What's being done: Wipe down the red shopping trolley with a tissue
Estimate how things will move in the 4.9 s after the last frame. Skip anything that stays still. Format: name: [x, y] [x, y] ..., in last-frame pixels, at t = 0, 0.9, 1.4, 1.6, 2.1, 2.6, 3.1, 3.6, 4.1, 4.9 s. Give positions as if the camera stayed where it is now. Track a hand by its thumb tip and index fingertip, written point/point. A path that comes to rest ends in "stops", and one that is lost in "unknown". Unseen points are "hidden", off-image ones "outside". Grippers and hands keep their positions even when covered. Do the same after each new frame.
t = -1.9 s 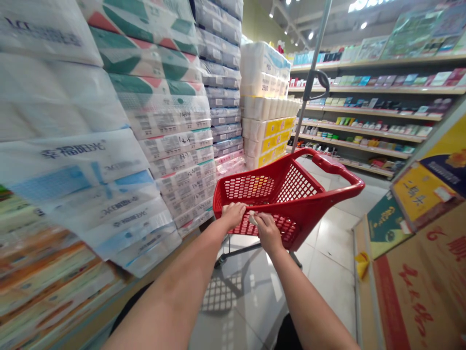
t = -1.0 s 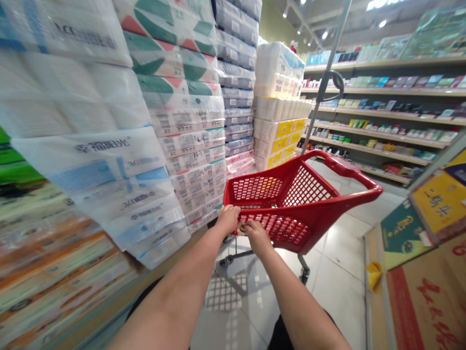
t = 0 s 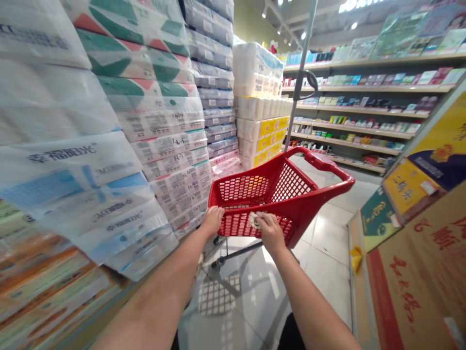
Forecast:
crumpled white tissue: [254, 220] [287, 222] [292, 216] [287, 216] [274, 213] [248, 223] [235, 223] [245, 222] [255, 218] [275, 223]
left hand: [221, 210]/[224, 215] [221, 210]/[223, 216] [220, 211]/[223, 215] [220, 211]/[223, 215] [220, 210]/[222, 215] [219, 211]/[222, 215] [220, 211]/[223, 215] [237, 221]/[245, 207] [240, 223]/[245, 207] [259, 225]/[267, 206]
right hand: [261, 224]/[253, 219] [293, 225]/[287, 218] [296, 221]/[292, 214] [292, 218]/[289, 212] [279, 216]/[275, 207] [254, 223]/[246, 219] [241, 226]/[233, 222] [253, 225]/[245, 220] [262, 222]/[255, 217] [281, 227]/[274, 222]

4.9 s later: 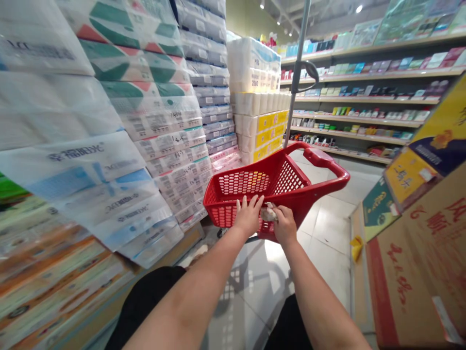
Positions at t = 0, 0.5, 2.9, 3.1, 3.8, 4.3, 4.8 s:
red shopping trolley: [271, 193] [269, 192] [219, 229] [214, 231] [213, 232] [225, 235] [242, 246]
crumpled white tissue: [269, 213] [271, 213] [165, 183] [184, 223] [191, 235] [186, 243] [217, 253]
left hand: [254, 214]/[262, 197] [252, 217]/[260, 199] [165, 174]/[162, 174] [179, 231]/[180, 228] [182, 222]/[186, 219] [174, 251]/[182, 237] [217, 261]/[226, 242]
right hand: [275, 216]/[269, 212] [281, 214]/[274, 210] [252, 207]/[255, 204] [236, 215]/[240, 211] [238, 205]/[246, 213] [252, 213]/[258, 218] [277, 221]/[278, 225]

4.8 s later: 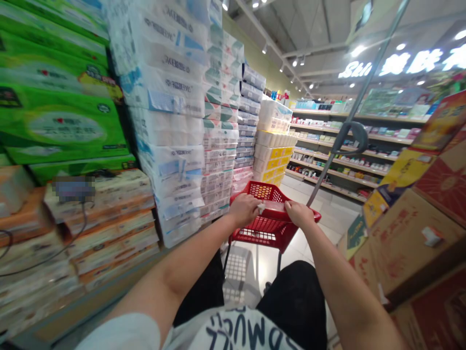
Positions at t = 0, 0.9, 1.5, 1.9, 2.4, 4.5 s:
crumpled white tissue: [260, 208] [262, 204] [260, 202] [260, 211] [258, 208] [248, 217]
left hand: [261, 210]/[264, 205] [263, 200]/[258, 204] [261, 199]/[255, 205] [259, 215]/[262, 205] [255, 201]/[256, 197] [253, 203]/[246, 207]

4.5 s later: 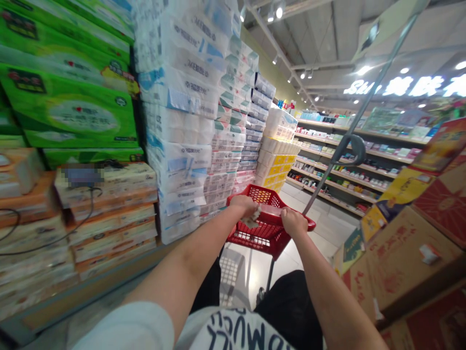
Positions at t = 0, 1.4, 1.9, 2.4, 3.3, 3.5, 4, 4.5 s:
crumpled white tissue: [251, 219] [248, 215] [242, 217] [241, 215] [245, 218] [246, 222] [248, 227] [248, 232]
left hand: [257, 205]/[250, 209] [248, 206]/[244, 209] [243, 206]/[242, 207] [242, 202]/[239, 207] [251, 201]/[245, 208] [249, 205]/[245, 211] [254, 209]/[248, 214] [256, 215]/[249, 218]
right hand: [285, 209]/[283, 214] [286, 211]/[285, 210] [286, 211]/[285, 210] [286, 211]/[285, 211] [287, 211]/[285, 213] [288, 214]/[286, 213] [292, 217]/[290, 216] [293, 222]/[292, 219]

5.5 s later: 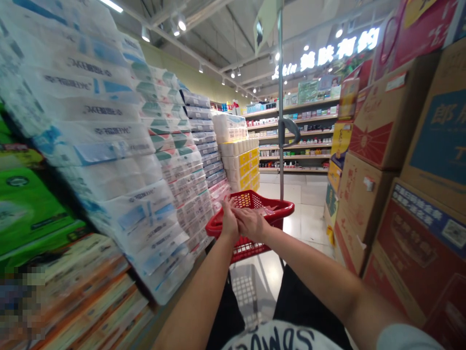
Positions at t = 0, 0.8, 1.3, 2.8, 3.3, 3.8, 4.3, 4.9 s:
crumpled white tissue: [236, 216] [245, 218] [240, 219] [259, 224] [262, 224] [262, 224] [262, 222] [264, 220]
left hand: [232, 203]/[236, 194] [239, 217]/[235, 225] [235, 219]/[233, 225] [231, 220]/[229, 227] stops
right hand: [237, 221]/[232, 210] [247, 215]/[247, 212] [240, 212]/[243, 214] [257, 207]/[258, 211] [262, 211]/[263, 212] [265, 211]/[265, 214] stops

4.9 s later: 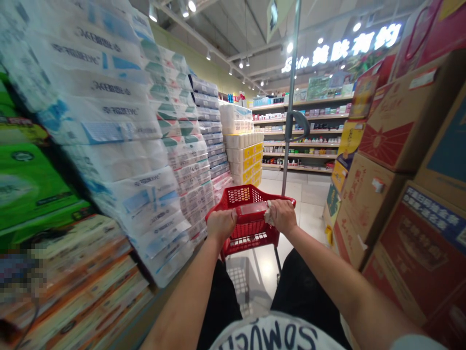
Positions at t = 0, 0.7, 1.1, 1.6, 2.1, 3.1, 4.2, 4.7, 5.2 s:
crumpled white tissue: [269, 213] [275, 213] [276, 212] [282, 216] [283, 213] [285, 217] [273, 211] [274, 213] [274, 218]
right hand: [272, 206]/[270, 205] [276, 206]/[274, 204] [276, 201]/[277, 205] [278, 204]/[278, 205] [281, 200]/[281, 204] [272, 204]/[277, 209] [274, 202]/[274, 206] [271, 203]/[273, 207] [266, 204]/[268, 206]

